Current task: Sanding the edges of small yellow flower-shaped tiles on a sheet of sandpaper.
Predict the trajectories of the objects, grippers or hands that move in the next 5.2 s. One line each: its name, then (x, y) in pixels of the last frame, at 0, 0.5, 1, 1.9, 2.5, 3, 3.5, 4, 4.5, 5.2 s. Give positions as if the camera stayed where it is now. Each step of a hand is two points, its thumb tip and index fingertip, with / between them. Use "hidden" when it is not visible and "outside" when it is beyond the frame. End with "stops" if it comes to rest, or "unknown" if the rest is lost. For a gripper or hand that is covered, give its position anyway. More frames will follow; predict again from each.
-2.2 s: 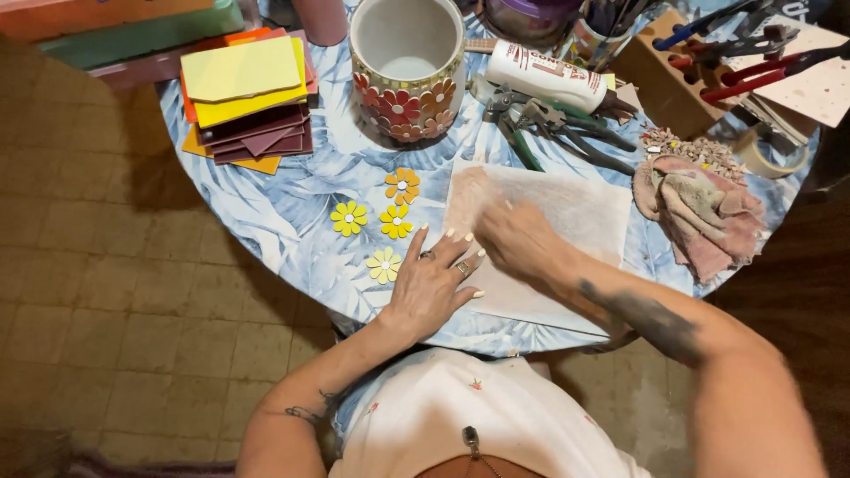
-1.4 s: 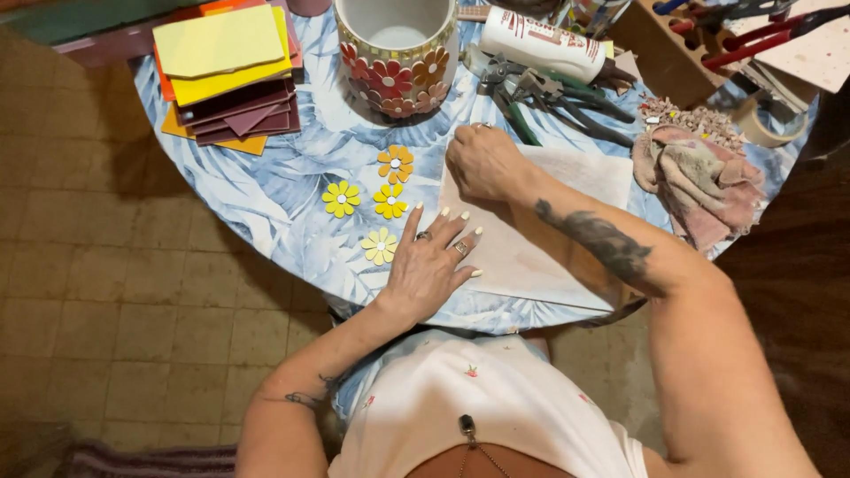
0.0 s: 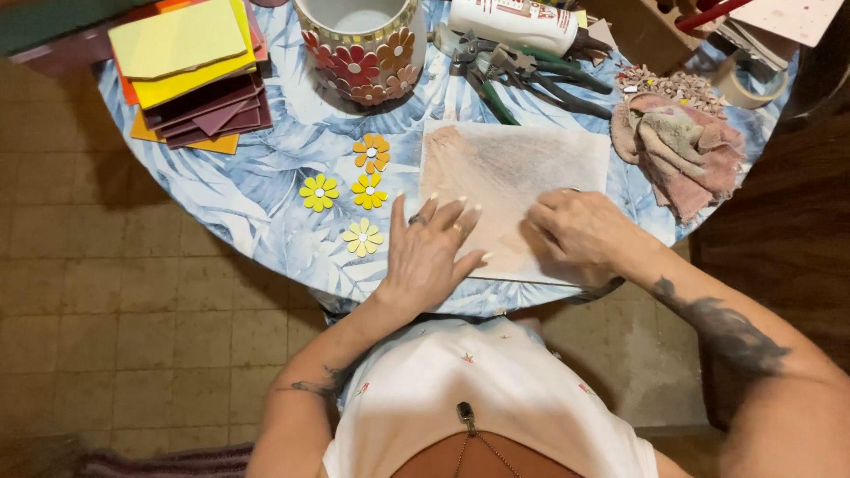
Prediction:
left hand: (485, 253)/(477, 214) (480, 272)/(468, 230) (480, 281)/(468, 230) (483, 229)/(480, 202) (484, 233)/(481, 221) (482, 282)/(473, 238) (481, 289)/(473, 236) (483, 292)/(474, 238) (483, 234)/(486, 209) (481, 231)/(483, 216)
right hand: (533, 230)/(545, 227) (447, 152)/(456, 153) (447, 191)/(465, 191) (498, 212)/(504, 222) (496, 212)/(507, 221) (449, 169)/(458, 171) (522, 235)/(529, 231) (513, 216)/(522, 211) (493, 209)/(496, 228) (493, 217)/(498, 233)

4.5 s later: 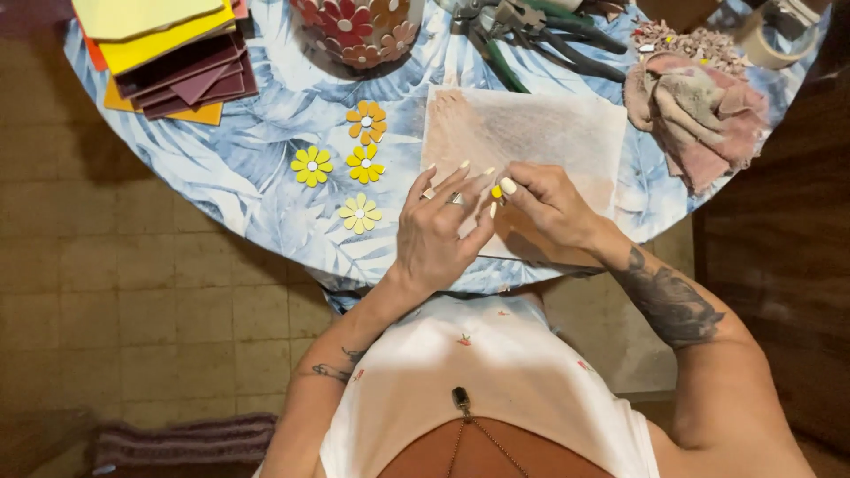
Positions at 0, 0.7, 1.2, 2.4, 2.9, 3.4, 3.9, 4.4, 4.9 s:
small yellow petal tile: (497, 191) (493, 191) (496, 201) hidden hidden (509, 178) (506, 183) (503, 187) (500, 191)
left hand: (489, 211)/(492, 184) (486, 207)/(488, 192) (486, 215)/(484, 196) (481, 263)/(473, 218) (489, 247)/(478, 211) (494, 196)/(511, 162) (486, 227)/(485, 202) (468, 239)/(478, 207) (480, 216)/(493, 179)
right hand: (499, 184)/(501, 204) (498, 193)/(504, 209) (493, 197)/(505, 216) (453, 131)/(463, 130) (561, 168)/(560, 161) (508, 173)/(502, 198) (542, 198)/(550, 203) (504, 184)/(512, 187) (503, 191)/(502, 208)

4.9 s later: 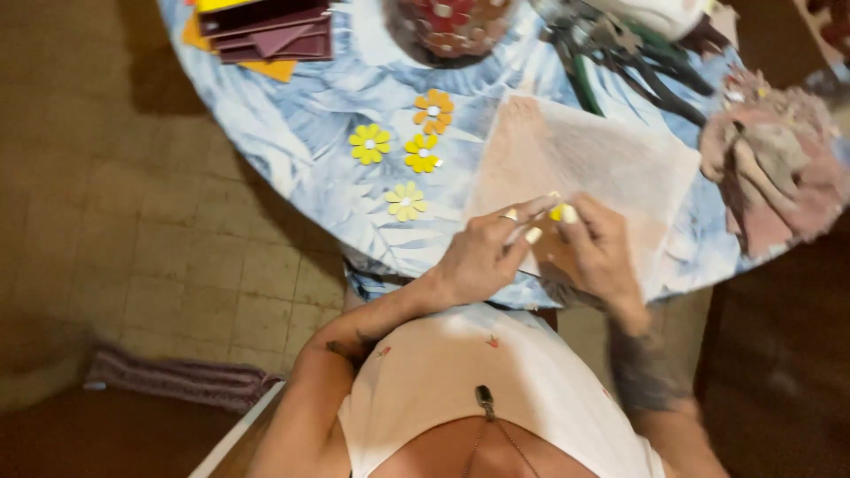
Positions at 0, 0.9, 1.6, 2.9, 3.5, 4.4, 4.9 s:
small yellow petal tile: (558, 212) (565, 211) (572, 225) hidden hidden hidden (554, 231)
left hand: (535, 234)/(557, 200) (536, 222)/(561, 198) (543, 230)/(570, 207) (525, 274)/(527, 239) (520, 279)/(523, 239) (522, 282)/(525, 243) (536, 240)/(547, 221)
right hand: (561, 213)/(555, 229) (569, 209)/(563, 241) (566, 223)/(566, 244) (511, 177)/(517, 177) (501, 183)/(509, 182) (633, 235)/(640, 233) (559, 225)/(548, 253)

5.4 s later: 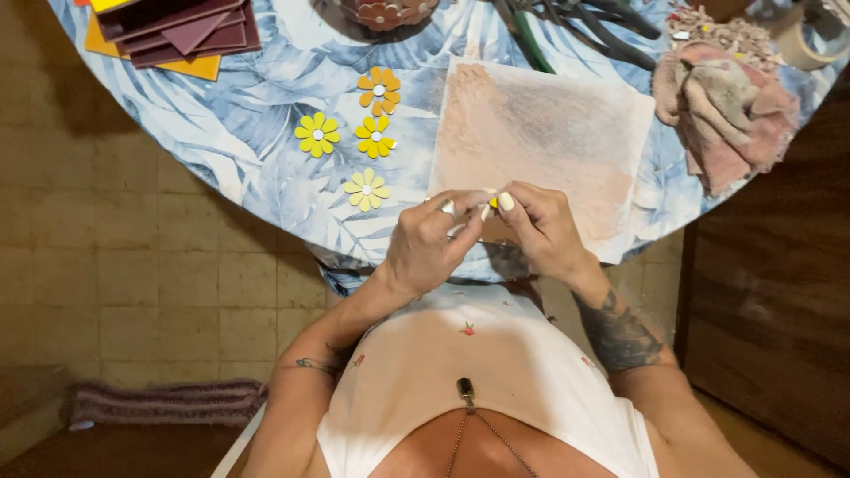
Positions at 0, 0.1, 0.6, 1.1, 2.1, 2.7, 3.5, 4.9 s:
small yellow petal tile: (494, 202) (478, 203) (444, 166) (417, 137) (391, 129) (386, 134) stops
small yellow petal tile: (364, 131) (364, 131) (364, 131) (364, 131) (364, 131) (364, 131) (360, 127) (496, 171)
left hand: (479, 205)/(485, 200) (467, 205)/(462, 202) (326, 161)/(326, 138) (318, 159)/(317, 133) (314, 156)/(314, 134) (310, 105)/(307, 105) (341, 114)/(347, 99) (507, 184)/(505, 169)
right hand: (501, 195)/(506, 227) (480, 193)/(489, 220) (395, 131)/(409, 130) (415, 135)/(416, 117) (382, 121)/(387, 113) (426, 129)/(432, 119) (494, 149)/(503, 155) (512, 171)/(503, 177)

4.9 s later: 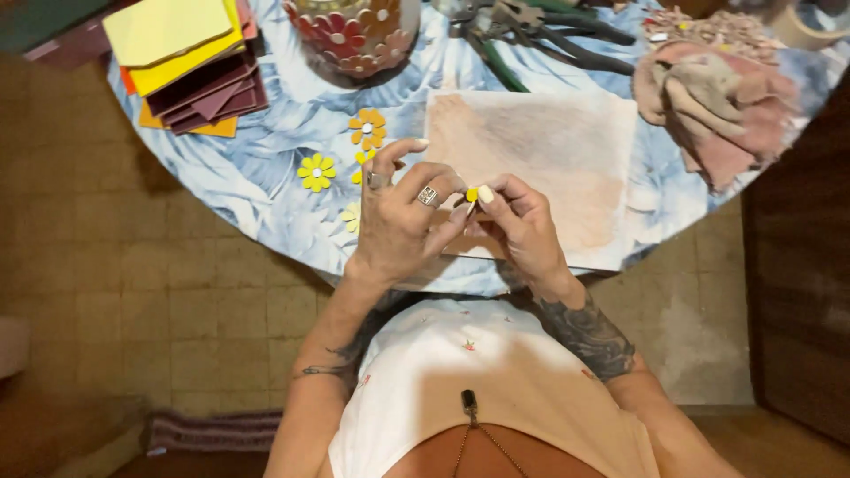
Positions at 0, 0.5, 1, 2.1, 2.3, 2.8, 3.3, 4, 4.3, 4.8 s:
small yellow petal tile: (473, 194) (489, 210) (482, 207) hidden hidden hidden hidden (543, 202) (537, 206) (525, 204)
left hand: (467, 204)/(461, 191) (487, 216)/(492, 196) (485, 214)/(481, 194) (493, 294)/(496, 233) (492, 292)/(497, 232) (493, 299)/(496, 232) (497, 300)/(495, 232) (512, 210)/(527, 180) (526, 213)/(527, 200) (518, 218)/(511, 205)
right hand: (480, 192)/(475, 199) (491, 201)/(497, 211) (482, 206)/(480, 223) (542, 221)/(551, 222) (530, 207)/(538, 210) (568, 242)/(572, 241) (503, 186)/(510, 185) (550, 201)/(553, 219) (542, 202)/(552, 224) (527, 193)/(538, 212)

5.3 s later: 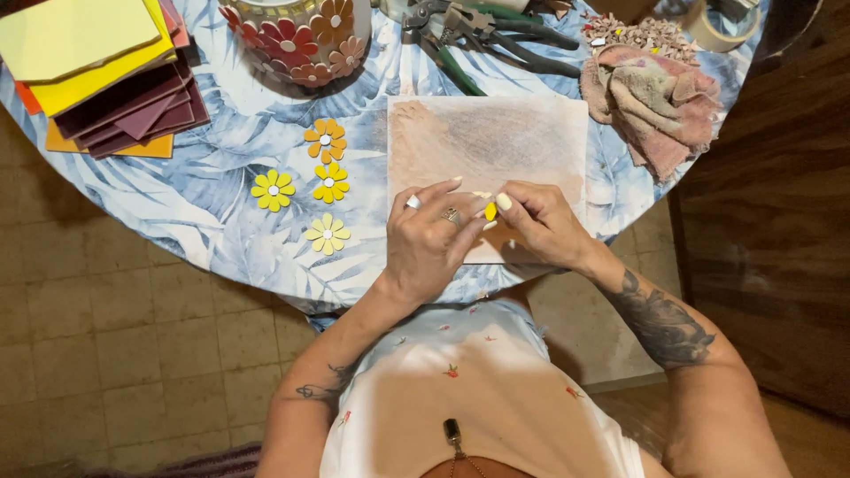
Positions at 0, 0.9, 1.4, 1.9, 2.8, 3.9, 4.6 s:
left hand: (484, 222)/(486, 206) (475, 279)/(467, 224) (477, 281)/(467, 224) (483, 289)/(470, 227) (489, 225)/(487, 214) (470, 266)/(460, 230) (473, 302)/(458, 240)
right hand: (497, 198)/(506, 225) (410, 121)/(419, 128) (440, 166)/(452, 168) (585, 200)/(587, 200) (502, 207)/(511, 231) (465, 202)/(476, 199) (455, 192)/(467, 192)

